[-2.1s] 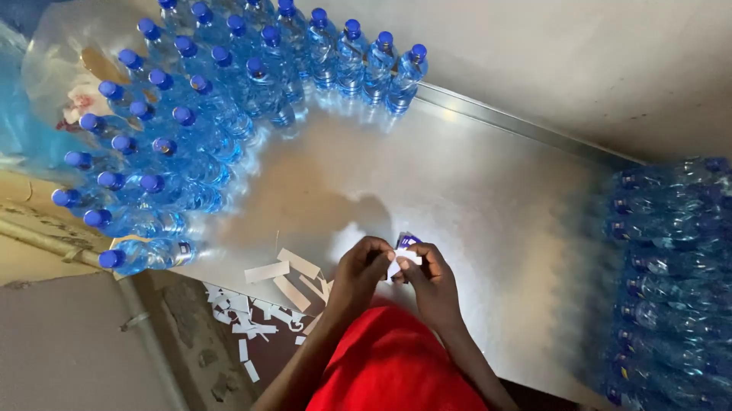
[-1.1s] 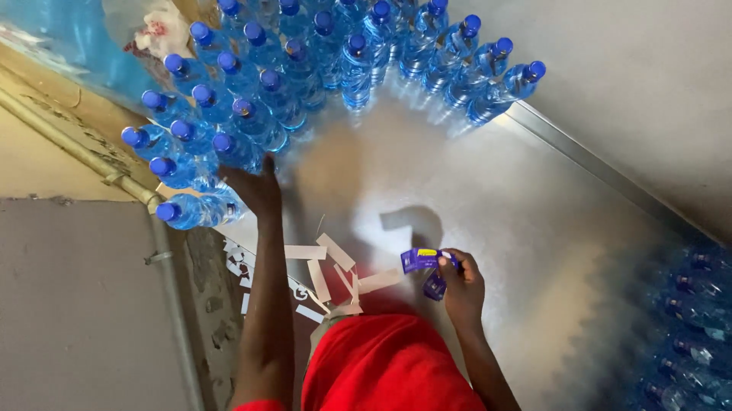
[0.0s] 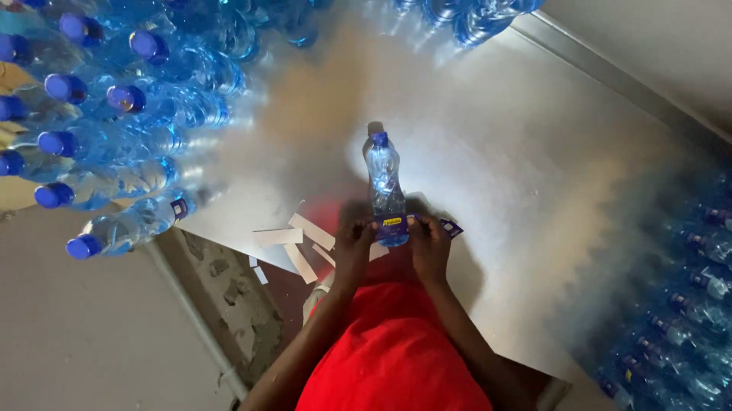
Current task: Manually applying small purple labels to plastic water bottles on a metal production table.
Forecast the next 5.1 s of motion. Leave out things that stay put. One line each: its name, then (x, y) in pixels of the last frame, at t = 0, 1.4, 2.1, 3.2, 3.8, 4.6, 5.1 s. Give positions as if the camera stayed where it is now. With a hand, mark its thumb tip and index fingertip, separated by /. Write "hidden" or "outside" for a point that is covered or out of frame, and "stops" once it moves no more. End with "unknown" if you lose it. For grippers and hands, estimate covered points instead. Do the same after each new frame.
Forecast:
blue-capped plastic water bottle: (387, 191) (376, 189) (381, 199) (696, 296) outside stops
small purple label: (392, 225) (379, 220) (392, 221) (649, 272) (677, 268) hidden hidden
small purple label: hidden hidden hidden (444, 250) (444, 250) (459, 272) (491, 283)
left hand: (378, 215)/(375, 222) (361, 208)/(359, 215) (390, 205)/(385, 199) (414, 245)/(415, 234) (408, 250)/(410, 238) (470, 262)/(477, 250) (492, 293)/(492, 274)
right hand: (409, 215)/(408, 221) (396, 195)/(386, 192) (409, 220)/(398, 226) (672, 266)/(682, 294) (473, 223)/(483, 216) (483, 264)/(480, 256) (492, 281)/(486, 284)

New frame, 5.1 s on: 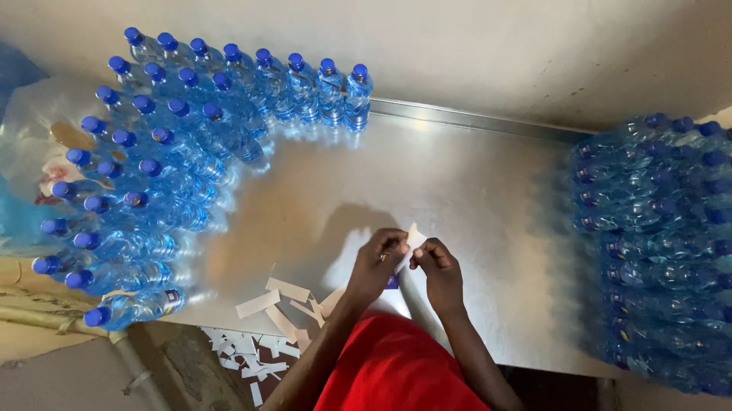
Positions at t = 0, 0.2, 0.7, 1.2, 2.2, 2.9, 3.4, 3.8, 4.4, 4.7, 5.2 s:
blue-capped plastic water bottle: (172, 210) (172, 210) (172, 210) (172, 210) (178, 214) (334, 236) (334, 231) (334, 231) (334, 231) (334, 231) (321, 229)
small purple label: (409, 244) (403, 249) (392, 262) (364, 264) (353, 251) (343, 255) (337, 249) (336, 243) (335, 240) (337, 243) (322, 240)
left hand: (407, 245)/(405, 235) (416, 251)/(409, 246) (353, 290)/(335, 263) (364, 268)/(365, 265) (196, 208)/(150, 221) (342, 233)/(331, 243) (339, 252)/(338, 261) (336, 249)/(336, 253) (335, 243)/(336, 255) (336, 246)/(337, 257) (319, 242)/(321, 246)
right hand: (417, 249)/(415, 254) (410, 251)/(411, 261) (405, 265)/(413, 278) (381, 266)/(379, 263) (373, 246)/(374, 241) (358, 254)/(360, 255) (353, 247)/(358, 255) (355, 243)/(358, 252) (360, 245)/(362, 252) (359, 247)/(363, 253) (336, 227)/(336, 241)

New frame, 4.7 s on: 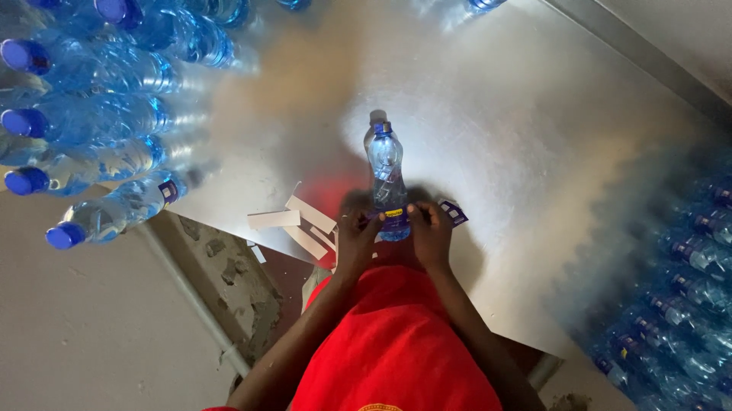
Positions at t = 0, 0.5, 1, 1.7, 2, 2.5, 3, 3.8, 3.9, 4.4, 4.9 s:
blue-capped plastic water bottle: (388, 183) (376, 185) (378, 195) (555, 259) (668, 302) (723, 309) (723, 317) stops
small purple label: (393, 217) (380, 222) (389, 223) (534, 257) (645, 287) (690, 294) (683, 298) hidden hidden hidden hidden
small purple label: hidden hidden hidden hidden hidden (455, 239) (453, 237) (506, 331) (510, 350) (504, 323) (474, 360)
left hand: (387, 207)/(382, 218) (369, 205)/(368, 206) (357, 207)/(368, 203) (449, 233)/(457, 199) (413, 232)/(413, 210) (416, 250)/(414, 232) (411, 250)/(411, 232) (474, 253)/(468, 243) (494, 287)/(485, 264) (380, 250)/(370, 251) (452, 291)/(454, 284)
right hand: (411, 205)/(410, 209) (397, 188)/(385, 187) (390, 212)/(382, 216) (533, 246)/(550, 239) (651, 275)/(660, 292) (681, 270)/(694, 301) (450, 209)/(457, 201) (490, 270)/(483, 271) (487, 277)/(478, 277) (499, 269)/(495, 274) (448, 288)/(449, 270)

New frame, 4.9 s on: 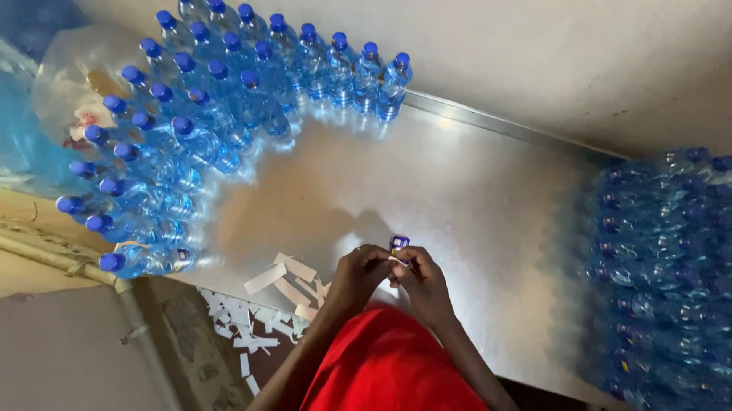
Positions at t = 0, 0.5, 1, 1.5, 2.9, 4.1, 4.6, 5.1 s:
blue-capped plastic water bottle: (210, 147) (210, 147) (210, 147) (284, 183) (343, 205) (331, 191) (333, 197) (368, 199)
small purple label: (396, 260) (264, 198) (367, 216) (357, 222) (335, 176) (327, 177) (333, 192) (364, 215)
left hand: (398, 264)/(398, 259) (273, 217)/(266, 216) (290, 201)/(252, 181) (305, 183)/(286, 177) (340, 220)/(341, 224) (325, 222)/(329, 224) (332, 228)/(336, 227) (380, 248)/(363, 222)
right hand: (396, 266)/(396, 257) (347, 292)/(339, 271) (387, 240)/(393, 237) (390, 246)/(392, 242) (359, 226)/(360, 235) (352, 219)/(348, 226) (343, 243)/(344, 241) (399, 234)/(393, 235)

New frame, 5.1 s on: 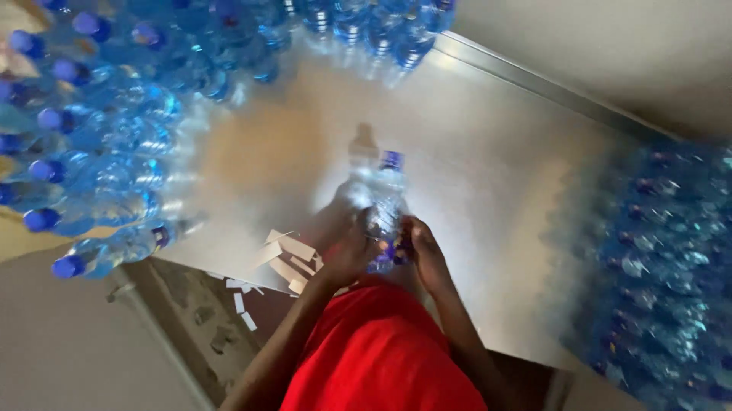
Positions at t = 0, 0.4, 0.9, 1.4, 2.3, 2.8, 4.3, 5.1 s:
blue-capped plastic water bottle: (387, 210) (564, 290) (644, 294) (676, 283) (676, 283) (676, 283) hidden hidden
small purple label: (385, 245) (530, 270) (607, 278) (633, 271) (633, 271) hidden hidden hidden
small purple label: hidden (406, 236) (406, 236) (408, 235) (439, 285) (430, 283) (387, 279) (272, 257)
bunch of white backing paper scraps: (294, 260) (294, 260) (292, 274) (291, 299) (256, 289) stops
left hand: (391, 243)/(371, 208) (380, 252)/(378, 221) (323, 285)/(334, 266) (298, 321)/(301, 304) (446, 272)/(448, 250) (445, 288)/(433, 258) (323, 277)/(318, 268) (294, 276)/(279, 272)
right hand: (413, 223)/(403, 216) (539, 286)/(549, 288) (593, 287)/(615, 272) (420, 234)/(426, 216) (455, 265)/(454, 259) (434, 283)/(427, 292) (389, 277)/(390, 260) (342, 278)/(336, 260)

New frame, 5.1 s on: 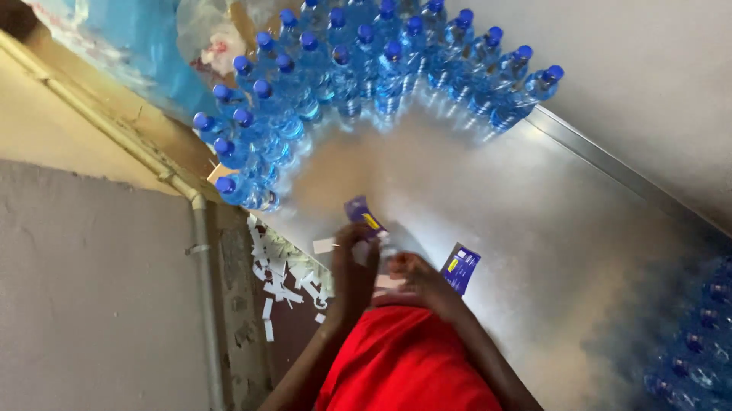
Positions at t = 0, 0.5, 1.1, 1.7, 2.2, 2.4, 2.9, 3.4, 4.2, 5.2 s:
blue-capped water bottle with purple label: (248, 193) (245, 196) (443, 176) (548, 206) (543, 170) hidden hidden hidden hidden hidden
blue-capped plastic water bottle: (347, 88) (347, 88) (347, 88) (347, 88) (347, 88) (347, 88) (347, 88) (395, 141) (418, 182) (418, 182)
small purple label: (366, 217) (439, 238) (448, 289) (415, 264) (412, 249) (446, 280) (478, 274) (440, 244) (418, 202) (417, 201)
left hand: (374, 241)/(365, 233) (279, 194)/(232, 196) (454, 188)/(433, 164) (535, 221)/(531, 188) (542, 189)/(525, 159) (515, 212)/(502, 184) (350, 122)/(323, 109) (405, 150)/(384, 141) (416, 185)/(411, 188) (412, 187)/(410, 193)
right hand: (404, 266)/(397, 258) (450, 258)/(460, 249) (466, 302)/(467, 301) (448, 295)/(451, 295) (445, 274)/(435, 272) (459, 286)/(462, 285) (497, 280)/(501, 278) (460, 243)/(462, 237) (434, 201)/(437, 206) (433, 199)/(434, 203)

